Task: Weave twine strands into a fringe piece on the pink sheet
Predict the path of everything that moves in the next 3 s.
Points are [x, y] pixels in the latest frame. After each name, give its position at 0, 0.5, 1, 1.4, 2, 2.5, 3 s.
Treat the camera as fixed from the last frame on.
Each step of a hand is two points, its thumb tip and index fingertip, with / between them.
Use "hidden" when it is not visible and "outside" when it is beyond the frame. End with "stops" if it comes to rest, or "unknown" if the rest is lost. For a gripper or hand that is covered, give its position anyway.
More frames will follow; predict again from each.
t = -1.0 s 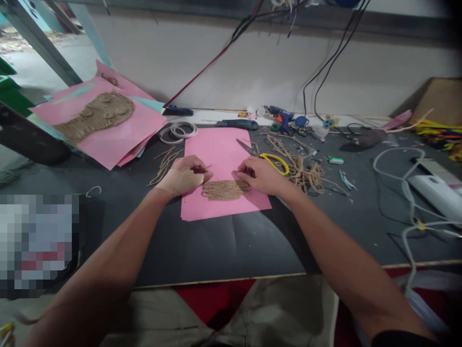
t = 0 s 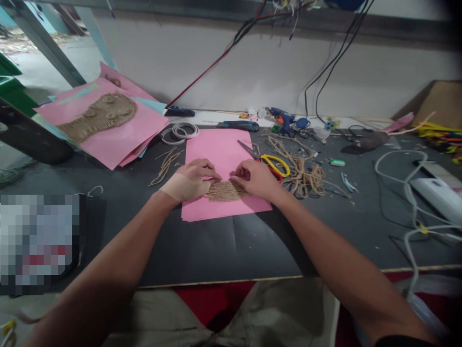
short twine strand: [224, 181] [225, 181] [220, 181] [200, 167] hidden hidden hidden
left hand: [213, 179]/[219, 180] [209, 180]/[223, 182] [208, 172]/[211, 176] [183, 156]/[185, 156] [216, 186]/[219, 182] [217, 187]/[216, 183] [216, 187]/[213, 184]
right hand: [232, 178]/[237, 178] [233, 178]/[238, 178] [233, 178]/[238, 178] [233, 176]/[237, 178] [231, 180]/[227, 179] [226, 192]/[220, 185] [223, 197]/[220, 187]

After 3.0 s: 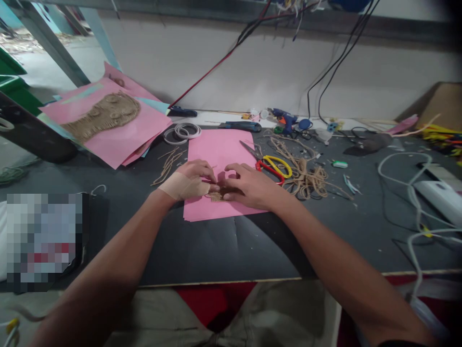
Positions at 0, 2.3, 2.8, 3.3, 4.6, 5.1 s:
white tape roll: [187, 130] [186, 128] [186, 129] [214, 134] [223, 149] [222, 149]
left hand: [218, 187]/[215, 184] [202, 146]/[194, 139] [200, 147]/[195, 144] [203, 145]/[206, 143] [213, 163]/[216, 163] [212, 162]/[211, 165]

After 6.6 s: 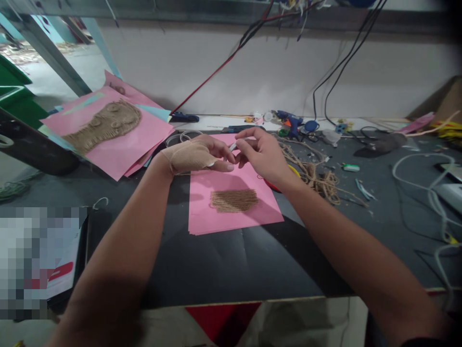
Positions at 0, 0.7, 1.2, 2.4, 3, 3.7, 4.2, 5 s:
white tape roll: [231, 149] [229, 151] [227, 151] [217, 159] [229, 153] [216, 154] stops
red and yellow scissors: [270, 179] [270, 179] [270, 179] [270, 179] [270, 179] [270, 179] [270, 179] [270, 169]
left hand: [231, 169]/[233, 166] [231, 164]/[231, 164] [233, 156]/[231, 157] [227, 139]/[224, 148] [238, 172]/[241, 167] [228, 170]/[226, 165] [234, 171]/[236, 164] [228, 158]/[229, 150]
right hand: [234, 139]/[236, 140] [237, 146]/[234, 149] [236, 152]/[236, 154] [231, 152]/[238, 152] [240, 140]/[248, 142] [238, 151]/[245, 150] [242, 148]/[250, 146] [275, 178]/[286, 176]

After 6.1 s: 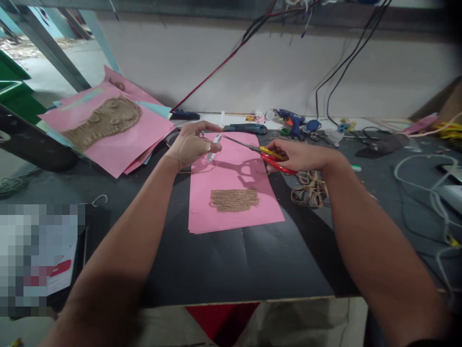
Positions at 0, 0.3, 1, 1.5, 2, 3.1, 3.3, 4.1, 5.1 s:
white tape roll: [214, 148] [215, 150] [217, 154] [217, 153] [216, 152] [222, 163] [220, 164] [216, 162] [212, 159]
red and yellow scissors: [263, 152] [261, 153] [259, 154] [258, 153] [270, 148] [275, 156] stops
short white tape strip: hidden hidden hidden hidden [230, 119] [249, 142] [230, 168] [226, 177] [224, 178]
left hand: [220, 148]/[220, 133] [225, 153]/[227, 134] [230, 156]/[231, 138] [227, 155]/[229, 137] [223, 153]/[227, 132] [227, 168]/[234, 157] [224, 170]/[230, 162] [229, 162]/[230, 156] [212, 171]/[217, 161]
right hand: [264, 171]/[265, 157] [262, 171]/[263, 158] [259, 159]/[258, 159] [260, 159]/[259, 160] [268, 158]/[270, 155] [238, 150]/[248, 153] [227, 176]/[234, 173] [226, 184]/[228, 183] [226, 187]/[229, 182]

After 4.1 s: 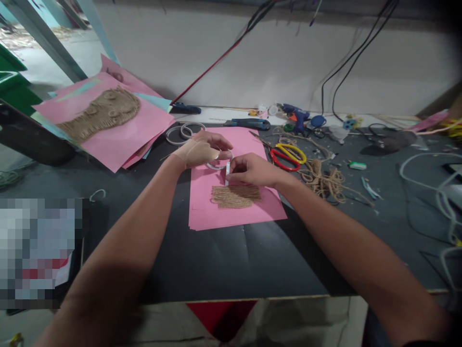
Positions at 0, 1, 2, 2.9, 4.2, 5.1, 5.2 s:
white tape roll: [217, 157] [213, 154] [214, 153] [215, 153] [228, 139] stops
left hand: [231, 157]/[231, 151] [213, 166]/[218, 156] [217, 169]/[222, 158] [215, 165]/[216, 163] [230, 153]/[229, 149] stops
right hand: [227, 180]/[229, 179] [227, 183]/[230, 178] [225, 178]/[228, 174] [227, 162]/[234, 163] [235, 147]/[241, 141] stops

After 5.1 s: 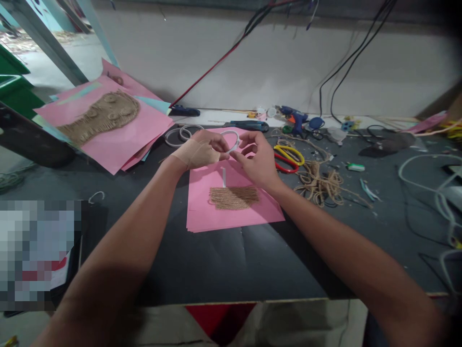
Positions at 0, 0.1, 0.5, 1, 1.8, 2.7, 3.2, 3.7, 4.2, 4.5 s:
white tape roll: [227, 143] [227, 144] [227, 145] [217, 149] [212, 150] stops
red and yellow scissors: [279, 154] [279, 154] [279, 154] [279, 154] [279, 154] [273, 157] [301, 138] [277, 161] [264, 166] [261, 166]
left hand: [228, 158]/[227, 154] [228, 158]/[227, 154] [229, 158]/[227, 154] [222, 154]/[227, 148] [218, 156]/[221, 152] [217, 156]/[220, 151] [219, 154]/[221, 150] [220, 146]/[220, 138] [222, 147]/[221, 135] [223, 149]/[223, 138]
right hand: [232, 152]/[239, 140] [232, 153]/[239, 140] [233, 152]/[237, 147] [235, 147]/[240, 148] [244, 147]/[245, 144] [279, 162]/[283, 158] [293, 143]/[299, 134] [266, 178]/[275, 164] [264, 179]/[272, 177] [263, 177]/[267, 177]

